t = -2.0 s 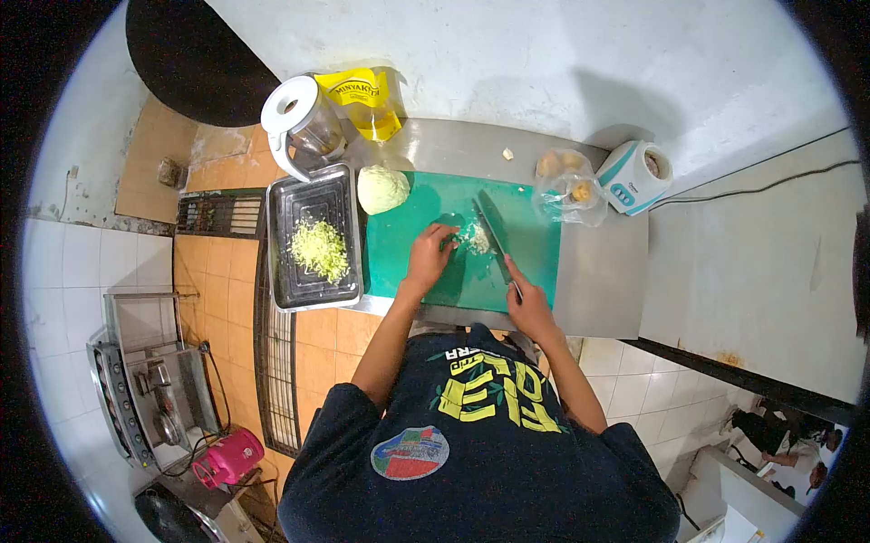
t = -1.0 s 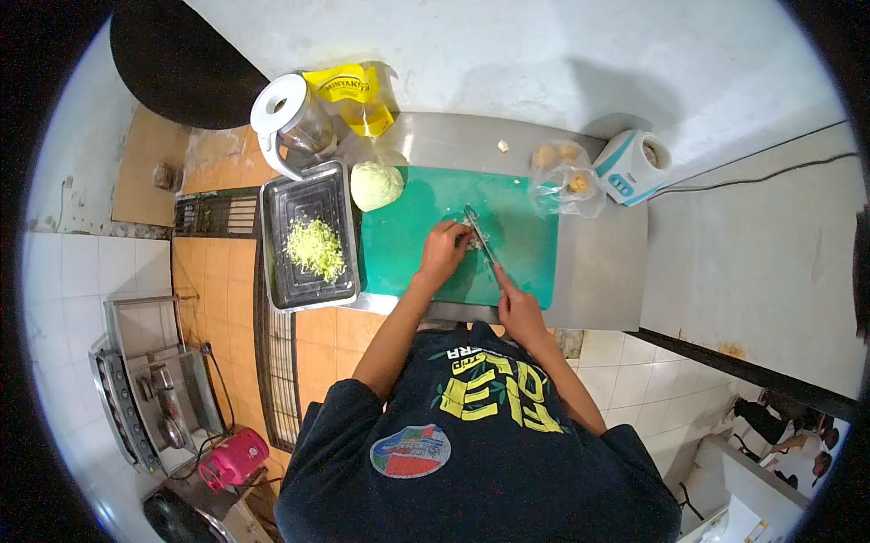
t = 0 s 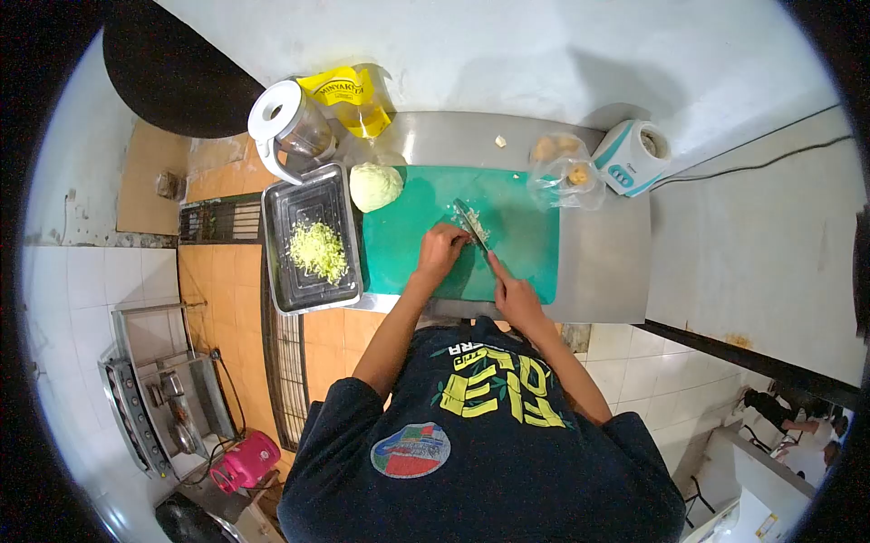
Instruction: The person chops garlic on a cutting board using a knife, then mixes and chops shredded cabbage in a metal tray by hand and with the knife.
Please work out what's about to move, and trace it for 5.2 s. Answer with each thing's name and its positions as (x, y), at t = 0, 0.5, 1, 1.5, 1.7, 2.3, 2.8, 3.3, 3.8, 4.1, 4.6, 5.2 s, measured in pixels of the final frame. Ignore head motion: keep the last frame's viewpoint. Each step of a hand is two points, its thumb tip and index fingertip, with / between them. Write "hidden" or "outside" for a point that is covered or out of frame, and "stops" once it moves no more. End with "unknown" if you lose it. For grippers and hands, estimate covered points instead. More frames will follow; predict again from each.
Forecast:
large kitchen knife: (481, 244) (483, 249) (485, 241) (503, 272) (512, 289) (484, 276) (484, 280) (510, 261) (605, 218) (608, 172) (648, 277) (260, 484)
clear plastic bag with yellowish roots: (564, 171) (564, 171) (564, 171) (564, 171) (564, 171) (564, 171) (564, 171) (564, 171) (564, 171) (567, 171) (501, 353) (299, 514)
left hand: (465, 239)/(466, 235) (465, 239)/(463, 236) (458, 237)/(463, 232) (497, 287)/(507, 247) (483, 257)/(482, 214) (427, 225)/(456, 226) (464, 240)/(463, 221) (438, 220)/(457, 223) (471, 236)/(467, 202) (546, 181)/(547, 168) (434, 394)/(445, 382) (302, 522)/(301, 525)
right hand: (501, 285)/(493, 253) (503, 292)/(497, 258) (503, 271)/(496, 239) (515, 304)/(515, 275) (523, 323)/(525, 295) (491, 312)/(495, 291) (501, 313)/(500, 293) (519, 290)/(517, 267) (575, 239)/(594, 222) (588, 197)/(594, 194) (568, 305)/(564, 299) (284, 494)/(287, 493)

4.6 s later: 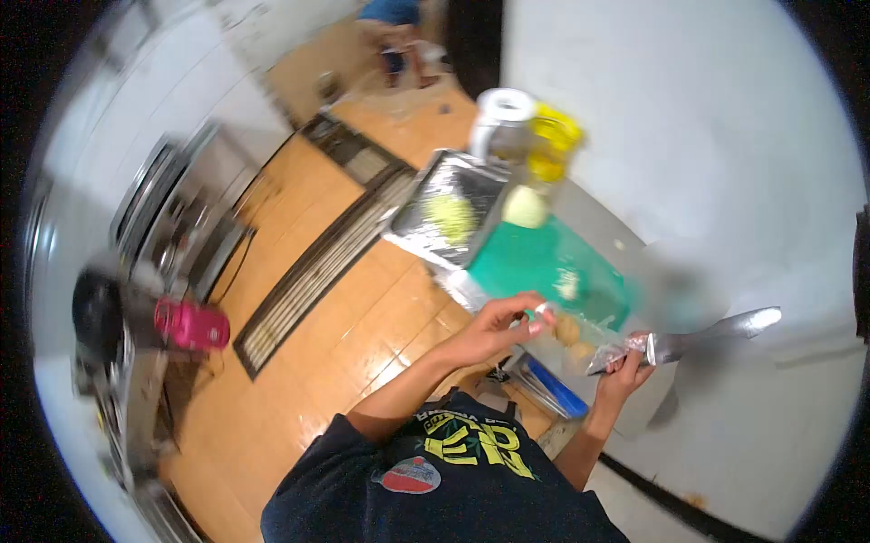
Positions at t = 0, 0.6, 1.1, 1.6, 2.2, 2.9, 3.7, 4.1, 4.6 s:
large kitchen knife: (693, 341) (235, 326) (157, 400) (159, 488) outside outside (275, 472) (386, 435) (555, 365)
clear plastic bag with yellowish roots: (582, 341) (231, 384) (177, 428) (172, 500) outside outside hidden hidden hidden
left hand: (539, 326)/(551, 323) (225, 392)/(219, 395) (187, 432)/(187, 432) (182, 499)/(183, 498) outside (207, 539)/outside (264, 447)/(273, 449) (339, 405)/(350, 404) (518, 310)/(534, 306)
right hand: (637, 337)/(633, 335) (242, 355)/(245, 357) (168, 409)/(170, 409) (171, 493)/(168, 493) outside outside (265, 475)/(265, 478) (365, 447)/(364, 442) (532, 400)/(543, 395)

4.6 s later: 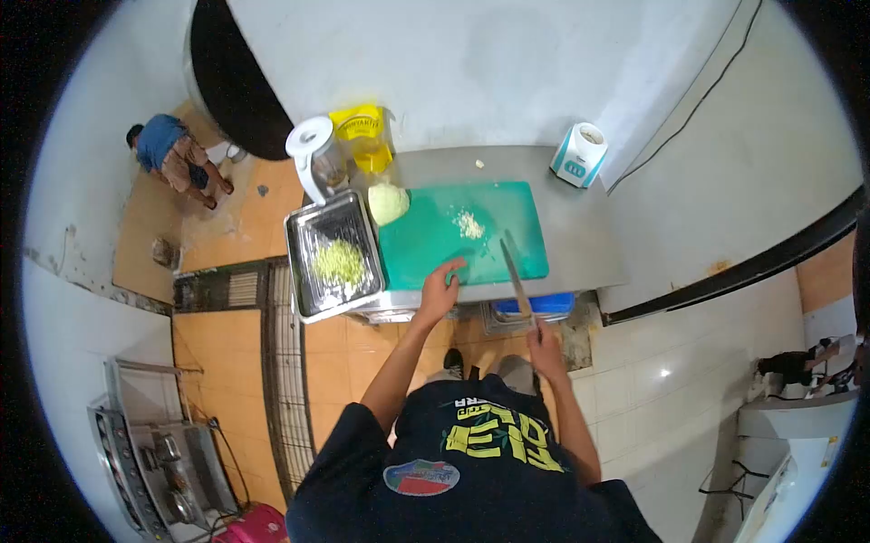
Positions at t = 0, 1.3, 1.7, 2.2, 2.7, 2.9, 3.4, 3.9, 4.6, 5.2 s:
large kitchen knife: (519, 288) (498, 216) (486, 219) (480, 225) (483, 212) (479, 221) (478, 211) (489, 229) (482, 227) (476, 232)
left hand: (454, 278)/(462, 264) (455, 212)/(454, 208) (458, 214)/(456, 213) (459, 215)/(456, 214) (458, 215)/(457, 214) (456, 217)/(456, 215) (455, 217)/(456, 214) (475, 233)/(470, 212) (463, 227)/(457, 213) (453, 230)/(452, 227)
right hand: (531, 328)/(534, 317) (517, 237)/(514, 229) (507, 251)/(501, 228) (503, 260)/(494, 231) (503, 244)/(496, 217) (502, 254)/(494, 226) (500, 242)/(490, 215) (509, 258)/(500, 233) (508, 263)/(500, 236) (504, 268)/(494, 242)

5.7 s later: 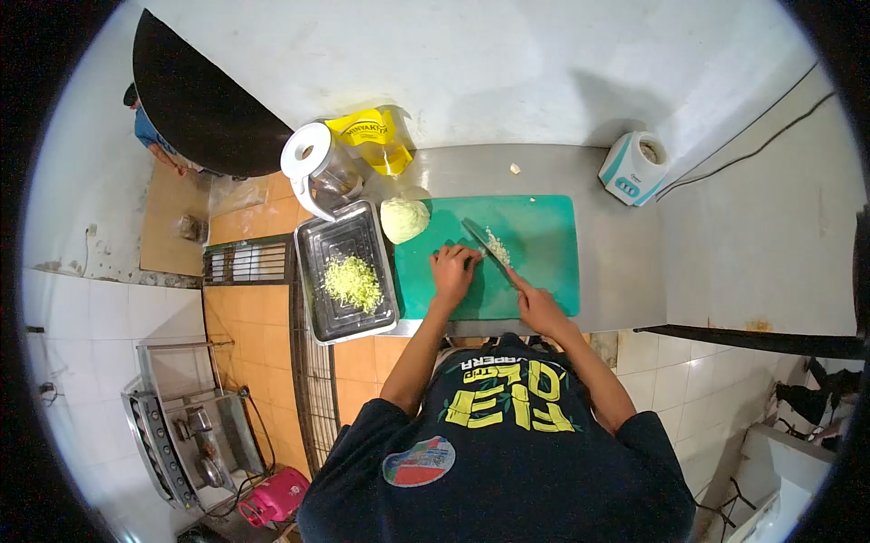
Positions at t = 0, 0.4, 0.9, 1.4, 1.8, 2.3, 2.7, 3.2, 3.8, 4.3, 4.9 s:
large kitchen knife: (496, 261) (502, 271) (490, 257) (535, 268) (524, 276) (520, 274) (525, 275) (516, 295) (386, 315) (349, 316) (356, 299)
chopped garlic: (496, 250) (495, 251) (495, 250) (496, 250) (504, 257) (502, 258) (509, 250) hidden hidden (337, 268) (343, 261)
left hand: (478, 259)/(475, 255) (478, 258)/(475, 255) (476, 258)/(475, 255) (482, 252)/(484, 241) (510, 263)/(501, 235) (507, 271)/(495, 241) (516, 246)/(494, 220) (519, 254)/(500, 228) (365, 245)/(349, 229) (300, 269)/(324, 252) (298, 273)/(322, 259)
right hand: (520, 297)/(510, 265) (530, 314)/(520, 283) (515, 296)/(501, 264) (547, 310)/(549, 277) (536, 312)/(534, 281) (535, 307)/(532, 277) (536, 308)/(539, 280) (516, 325)/(522, 299) (407, 345)/(402, 317) (377, 343)/(368, 314) (379, 328)/(367, 300)

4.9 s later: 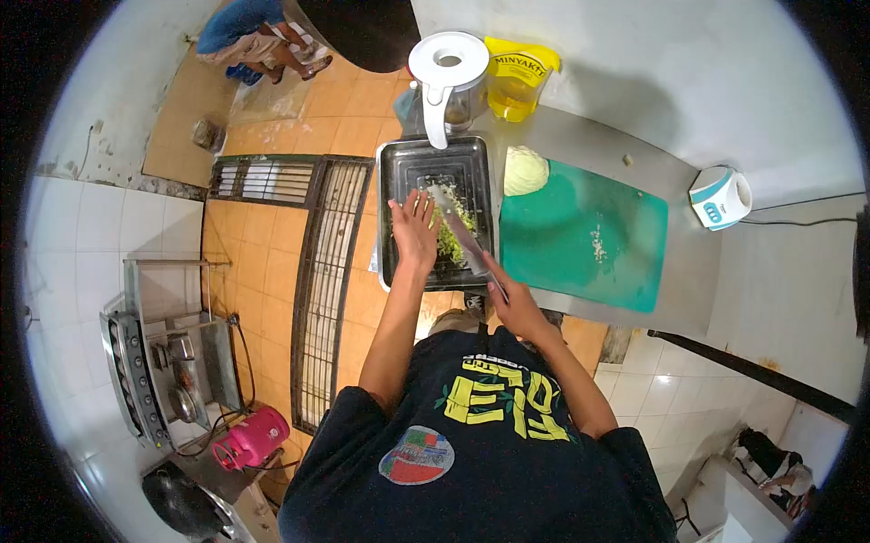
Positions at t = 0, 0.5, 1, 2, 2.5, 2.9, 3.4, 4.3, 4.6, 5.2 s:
large kitchen knife: (470, 248) (471, 274) (467, 254) (572, 251) (625, 242) (654, 235) (656, 233) (664, 276) (630, 291) (525, 273)
left hand: (389, 200)/(413, 189) (467, 217)/(455, 183) (378, 203)/(417, 184) (423, 210)/(399, 193) (451, 213)/(445, 193) (542, 229)/(550, 208) (574, 237)/(578, 218) (603, 227)/(592, 195) (618, 242)/(607, 209) (544, 212)/(519, 177)
right hand: (490, 287)/(486, 252) (486, 299)/(480, 264) (489, 289)/(482, 256) (583, 294)/(586, 264) (640, 282)/(636, 258) (669, 271)/(666, 248) (673, 271)/(670, 244) (659, 303)/(672, 283) (618, 320)/(634, 302) (528, 298)/(537, 266)

